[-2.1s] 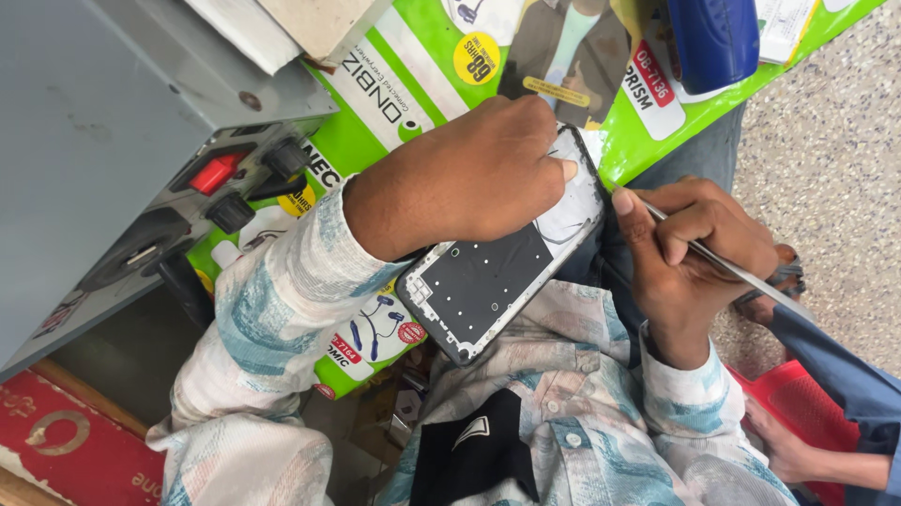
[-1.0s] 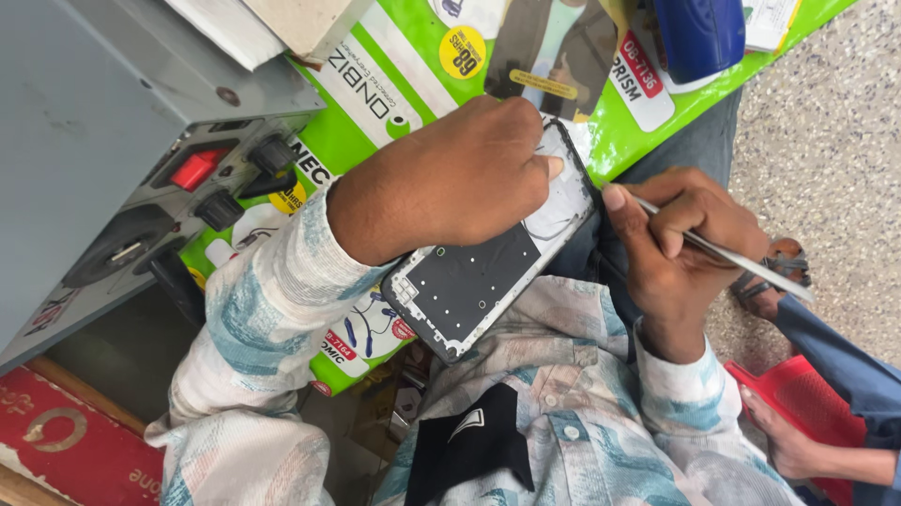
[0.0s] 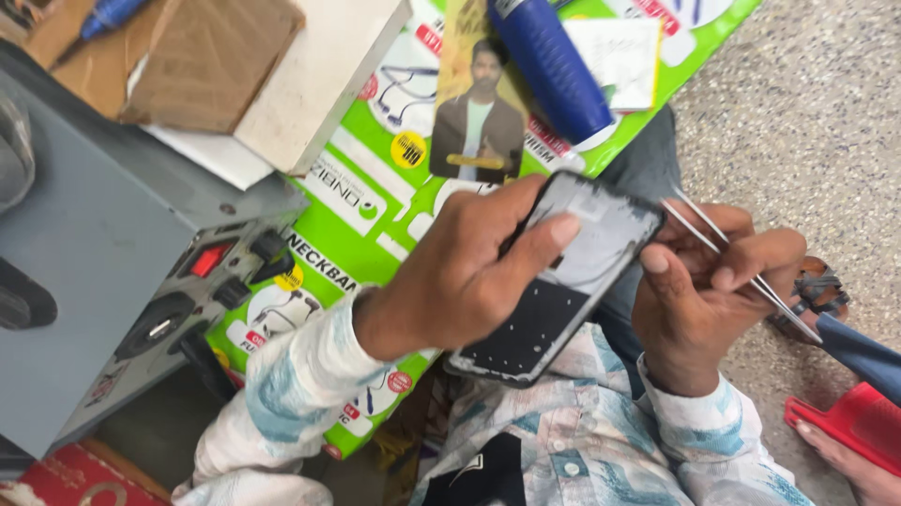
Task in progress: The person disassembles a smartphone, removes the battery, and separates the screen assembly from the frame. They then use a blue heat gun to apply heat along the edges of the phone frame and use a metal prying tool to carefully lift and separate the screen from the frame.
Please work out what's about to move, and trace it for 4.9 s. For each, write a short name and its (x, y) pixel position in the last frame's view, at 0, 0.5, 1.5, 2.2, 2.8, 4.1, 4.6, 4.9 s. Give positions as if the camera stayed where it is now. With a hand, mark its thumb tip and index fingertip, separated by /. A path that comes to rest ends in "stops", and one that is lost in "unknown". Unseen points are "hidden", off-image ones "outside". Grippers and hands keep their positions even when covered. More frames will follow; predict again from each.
smartphone frame: (556, 278) (596, 323) (475, 271) (479, 274) stops
metal tweezers: (741, 264) (800, 311) (672, 239) (663, 258) (661, 254) (645, 225) (630, 195) (622, 192)
left hand: (568, 225)/(569, 229) (606, 271)/(603, 274) (508, 218)/(505, 201) (514, 222)/(509, 206) (514, 221)/(510, 206) (519, 222)/(494, 218) (517, 227)/(488, 225) (519, 226)/(488, 222)
right hand: (655, 251)/(728, 266) (708, 287)/(781, 304) (623, 217)/(643, 221) (601, 221)/(647, 243) (602, 220)/(642, 242) (567, 199)/(604, 219) (555, 179)/(587, 197) (556, 181)/(592, 212)

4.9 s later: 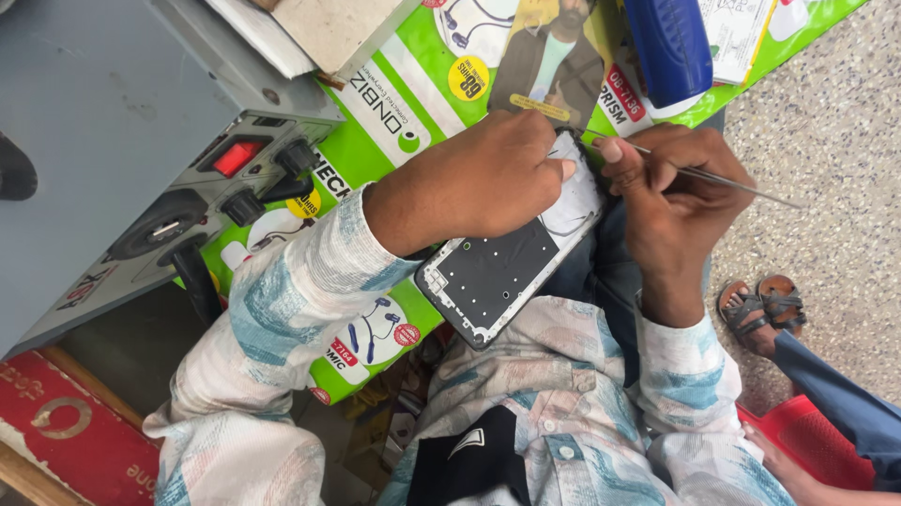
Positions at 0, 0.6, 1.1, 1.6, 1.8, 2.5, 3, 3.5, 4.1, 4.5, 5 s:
smartphone frame: (511, 239) (509, 237) (510, 274) (530, 212) (527, 214) (528, 216) stops
metal tweezers: (687, 169) (688, 169) (722, 170) (725, 228) (718, 224) (711, 227) (724, 186) (710, 222) (715, 212) (703, 208) (703, 215)
left hand: (564, 189)/(528, 180) (563, 188)/(521, 184) (574, 241)/(536, 231) (576, 149)/(548, 138) (573, 146)/(543, 140) (573, 155)/(549, 143) (571, 160)/(544, 153) stops
right hand: (615, 147)/(647, 186) (611, 138)/(648, 178) (646, 122)/(684, 161) (669, 181)/(705, 208) (659, 182)/(695, 209) (645, 170)/(674, 213) (647, 139)/(683, 181) (647, 170)/(677, 213) (642, 164)/(673, 210) (631, 156)/(667, 203) (633, 164)/(665, 207)

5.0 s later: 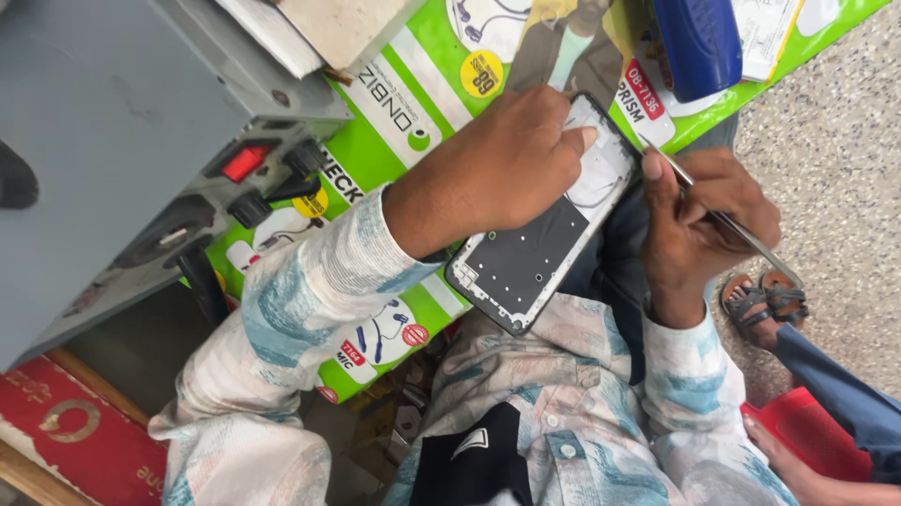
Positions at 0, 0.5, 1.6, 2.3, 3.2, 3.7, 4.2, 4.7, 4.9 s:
smartphone frame: (543, 215) (535, 215) (538, 218) (537, 219) (539, 215) (536, 217) (531, 224) (523, 227) (522, 225)
metal tweezers: (721, 214) (712, 191) (737, 195) (728, 208) (738, 195) (727, 184) (727, 171) (717, 171) (728, 179)
left hand: (581, 158)/(559, 146) (581, 159)/(551, 150) (582, 165)/(564, 150) (579, 163)/(555, 153) (584, 162)/(557, 152) (583, 167)/(545, 163) (583, 174)/(557, 162) (582, 175)/(554, 161) (585, 166)/(567, 145)
right hand: (650, 159)/(681, 204) (633, 136)/(671, 186) (650, 153)/(690, 205) (660, 167)/(694, 210) (651, 155)/(691, 205) (635, 142)/(678, 188) (631, 131)/(672, 179) (628, 134)/(669, 178) (642, 135)/(686, 175)

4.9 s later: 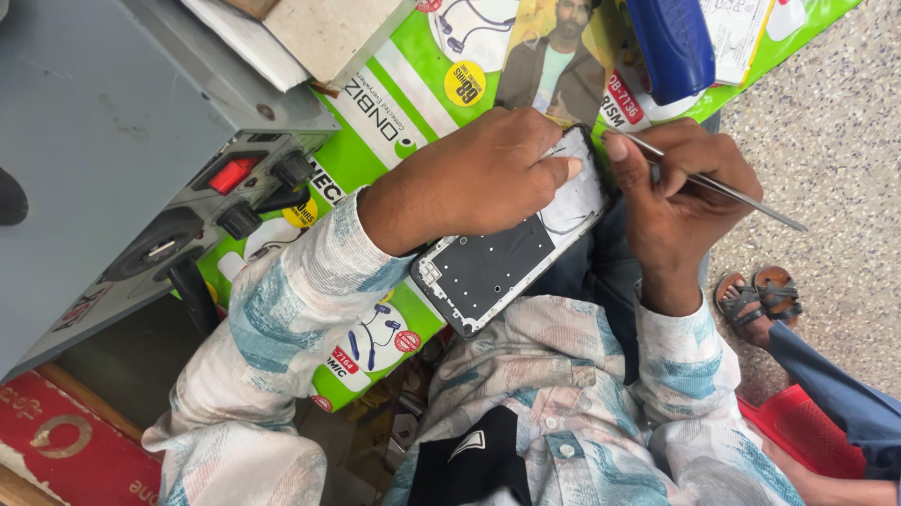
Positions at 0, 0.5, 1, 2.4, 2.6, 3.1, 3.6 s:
smartphone frame: (511, 232) (509, 240) (638, 204) (605, 156) (602, 156) (592, 168) (585, 170)
metal tweezers: (704, 180) (723, 186) (828, 174) (718, 218) (719, 223) (710, 229) (705, 226)
left hand: (568, 173)/(551, 153) (582, 242)/(565, 205) (630, 237)/(728, 51) (620, 186)/(599, 133) (612, 188)/(605, 134) (611, 192)/(585, 150) (606, 191)/(571, 153)
right hand: (620, 141)/(665, 178) (626, 179)/(702, 181) (763, 155)/(819, 161) (655, 172)/(685, 204) (651, 175)/(679, 211) (645, 177)/(678, 217) (638, 163)/(673, 217)

